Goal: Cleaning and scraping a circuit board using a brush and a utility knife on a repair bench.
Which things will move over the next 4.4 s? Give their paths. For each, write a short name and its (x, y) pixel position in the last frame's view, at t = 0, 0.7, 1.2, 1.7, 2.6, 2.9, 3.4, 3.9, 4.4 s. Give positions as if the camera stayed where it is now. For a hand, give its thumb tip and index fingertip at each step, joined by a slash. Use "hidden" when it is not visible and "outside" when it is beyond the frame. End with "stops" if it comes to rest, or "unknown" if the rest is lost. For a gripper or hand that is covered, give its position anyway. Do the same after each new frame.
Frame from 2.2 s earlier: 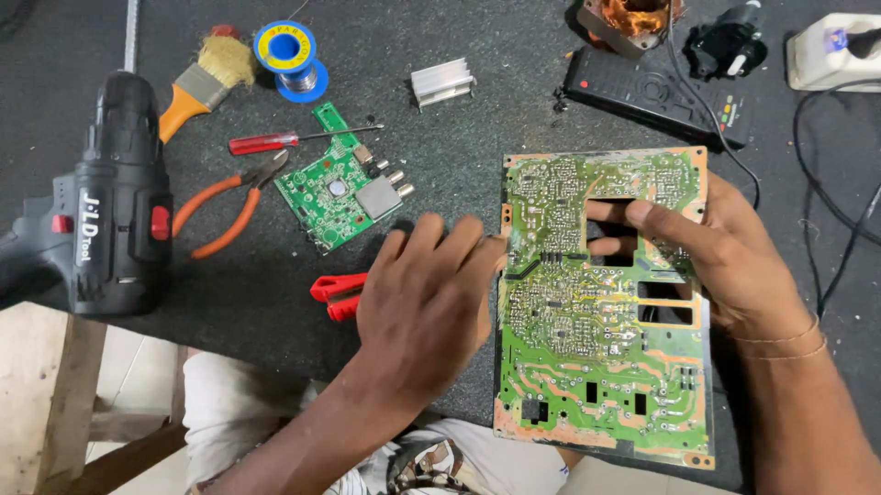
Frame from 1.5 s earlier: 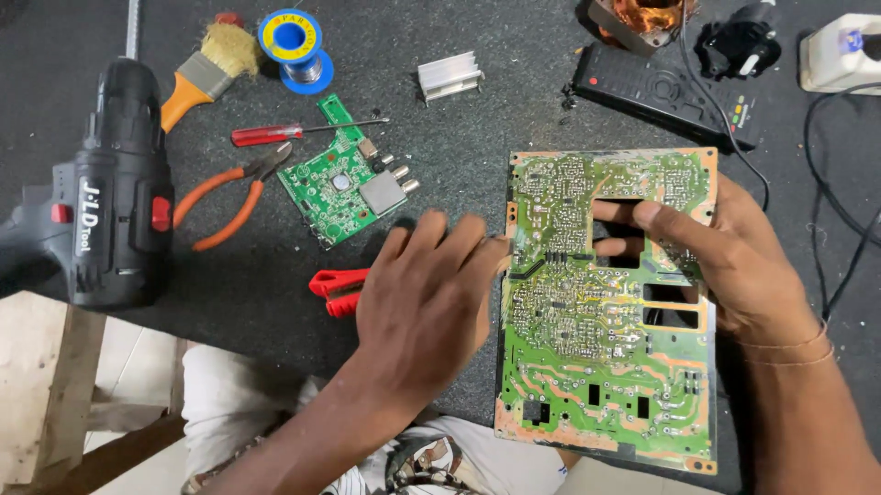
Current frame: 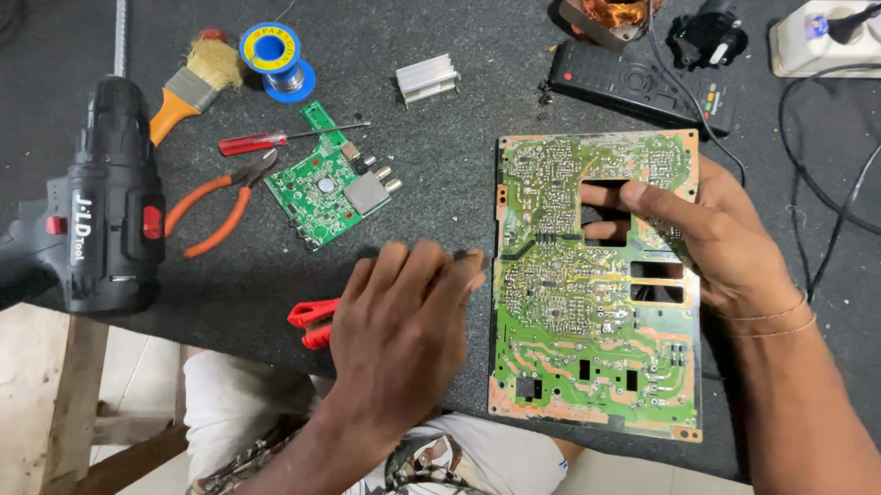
red utility knife: (324, 322) (338, 310) stops
left hand: (472, 267)/(476, 265) (485, 273)/(489, 265) (489, 277)/(488, 269) (483, 275)/(486, 267) (481, 276)/(488, 268) (473, 281)/(489, 268) (469, 280)/(490, 264) (478, 275)/(488, 266) (471, 275)/(487, 270)
right hand: (624, 194)/(607, 167) (624, 189)/(616, 158) (621, 188)/(618, 156) (623, 193)/(612, 163) (624, 189)/(620, 157) (620, 191)/(623, 162) (624, 191)/(625, 158) (624, 190)/(617, 180) (624, 189)/(624, 161)

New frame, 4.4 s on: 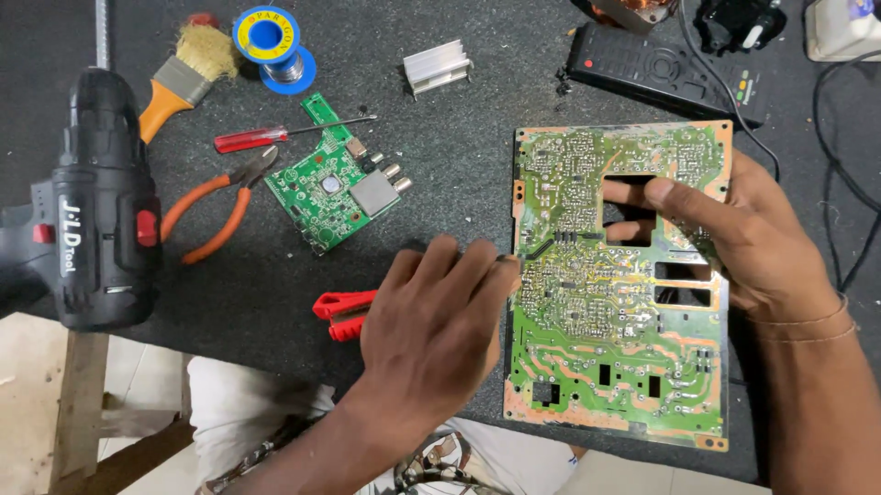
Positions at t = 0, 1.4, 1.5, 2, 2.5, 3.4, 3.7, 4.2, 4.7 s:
red utility knife: (351, 313) (348, 309) (346, 306) (343, 310) (339, 299) (353, 307) stops
left hand: (488, 280)/(505, 276) (500, 280)/(509, 273) (511, 276)/(508, 271) (513, 280)/(509, 278) (505, 274)/(500, 276) (479, 280)/(497, 272) (485, 268)/(499, 267) (485, 294)/(512, 266) (495, 281)/(506, 272)
right hand: (650, 186)/(648, 155) (648, 188)/(647, 155) (652, 189)/(638, 151) (650, 188)/(642, 149) (651, 185)/(647, 146) (650, 186)/(646, 150) (650, 181)/(649, 145) (650, 187)/(645, 146) (651, 185)/(634, 175)

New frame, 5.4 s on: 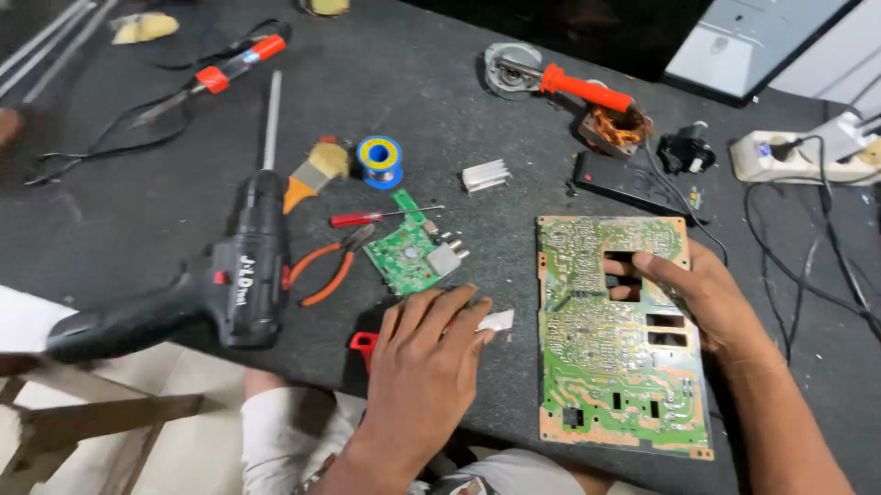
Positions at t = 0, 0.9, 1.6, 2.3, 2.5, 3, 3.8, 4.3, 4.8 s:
large green circuit board: (619, 327) (649, 326) (618, 310) (609, 297) (618, 312) (616, 343) (619, 319) (619, 320) (617, 313)
red utility knife: (427, 334) (414, 347) stops
orange-handled paintbrush: (310, 177) (323, 157) (234, 123) (155, 38) outside (506, 328) (525, 357) (526, 406) (507, 314)
left hand: (485, 337)/(487, 306) (302, 176)/(293, 172) (243, 141)/(222, 128) (217, 34)/(188, 54) outside/(144, 6) (502, 329)/(530, 279) (489, 381)/(521, 338) (486, 411)/(515, 403) (463, 331)/(523, 302)
right hand: (636, 257)/(623, 243) (662, 260)/(667, 249) (646, 236)/(627, 226) (632, 221)/(632, 208) (644, 234)/(642, 217) (646, 270)/(623, 275) (647, 247)/(639, 229) (650, 244)/(648, 229) (643, 234)/(646, 228)

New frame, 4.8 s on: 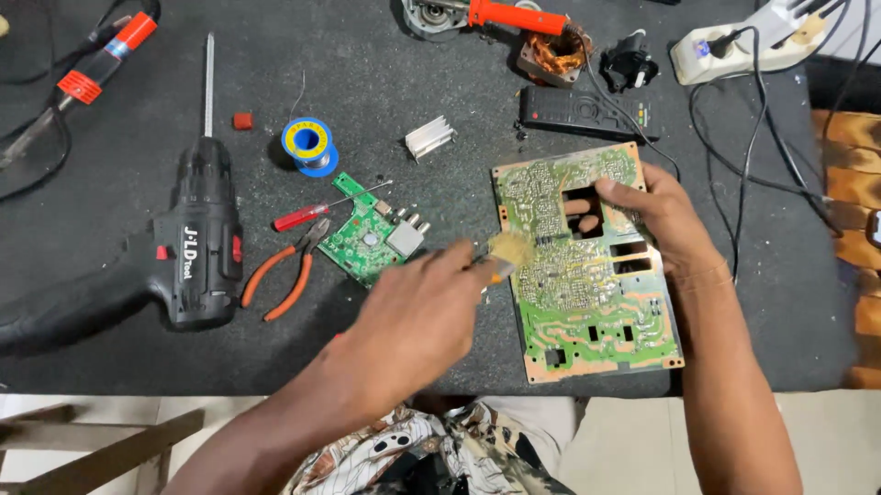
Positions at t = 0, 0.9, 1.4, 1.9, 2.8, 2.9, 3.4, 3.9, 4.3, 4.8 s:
large green circuit board: (586, 261) (563, 234) (567, 235) (565, 231) (564, 229) (564, 228) (563, 230) (563, 231) (562, 230) (565, 242)
orange-handled paintbrush: (490, 269) (482, 172) (528, 113) (471, 188) (486, 178) (480, 176) (469, 130) (450, 114) (407, 160) (396, 164)
left hand: (452, 299)/(502, 264) (469, 177)/(479, 168) (468, 201)/(496, 113) (472, 160)/(473, 194) (478, 159)/(494, 167) (479, 157)/(474, 181) (470, 125)/(466, 134) (437, 137)/(456, 122) (443, 231)/(429, 183) (470, 220)/(474, 214)
right hand: (597, 186)/(600, 181) (572, 159)/(569, 159) (582, 158)/(584, 159) (580, 152)/(570, 165) (583, 152)/(574, 160) (582, 152)/(578, 157) (576, 151)/(577, 154) (577, 154)/(576, 161) (576, 154)/(573, 162) (579, 166)/(578, 167)

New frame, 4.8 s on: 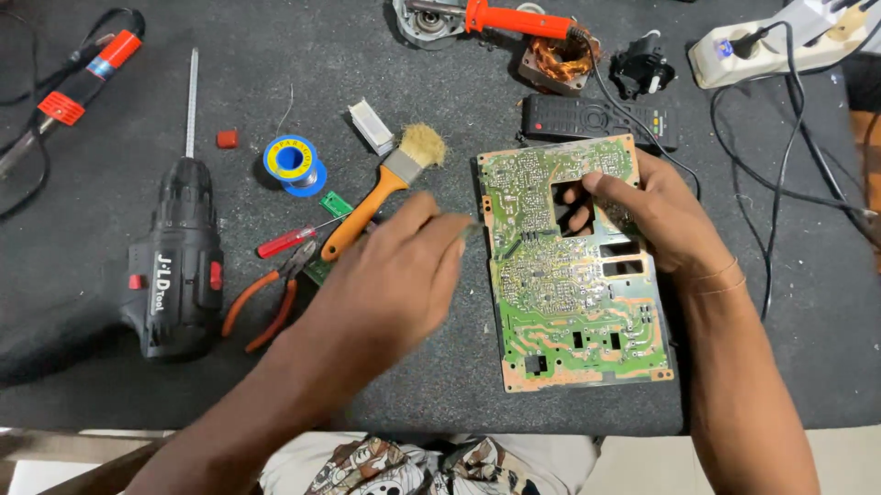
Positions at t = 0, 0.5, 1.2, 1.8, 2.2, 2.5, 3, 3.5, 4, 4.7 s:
large green circuit board: (571, 264) (574, 275) (576, 292) (588, 286) (574, 263) (583, 223) (599, 210) (612, 192) (608, 195) (595, 201)
red utility knife: hidden hidden (348, 247) (379, 254) (393, 258) (389, 265) (392, 267) (386, 268) (402, 269) (402, 272)
left hand: (462, 246)/(468, 237) (486, 220)/(492, 192) (461, 216)/(464, 219) (470, 253)/(513, 218) (494, 260)/(527, 227) (483, 276)/(526, 233) (486, 287)/(527, 247) (475, 269)/(518, 235) (503, 265)/(525, 239) (506, 260)/(518, 237)
right hand: (586, 182)/(585, 183) (581, 188)/(581, 168) (579, 191)/(603, 191) (582, 186)/(602, 185) (601, 162)/(621, 166) (635, 138)/(655, 148) (650, 132)/(673, 136) (681, 124)/(707, 128) (677, 127)/(704, 133) (664, 134)/(690, 148)

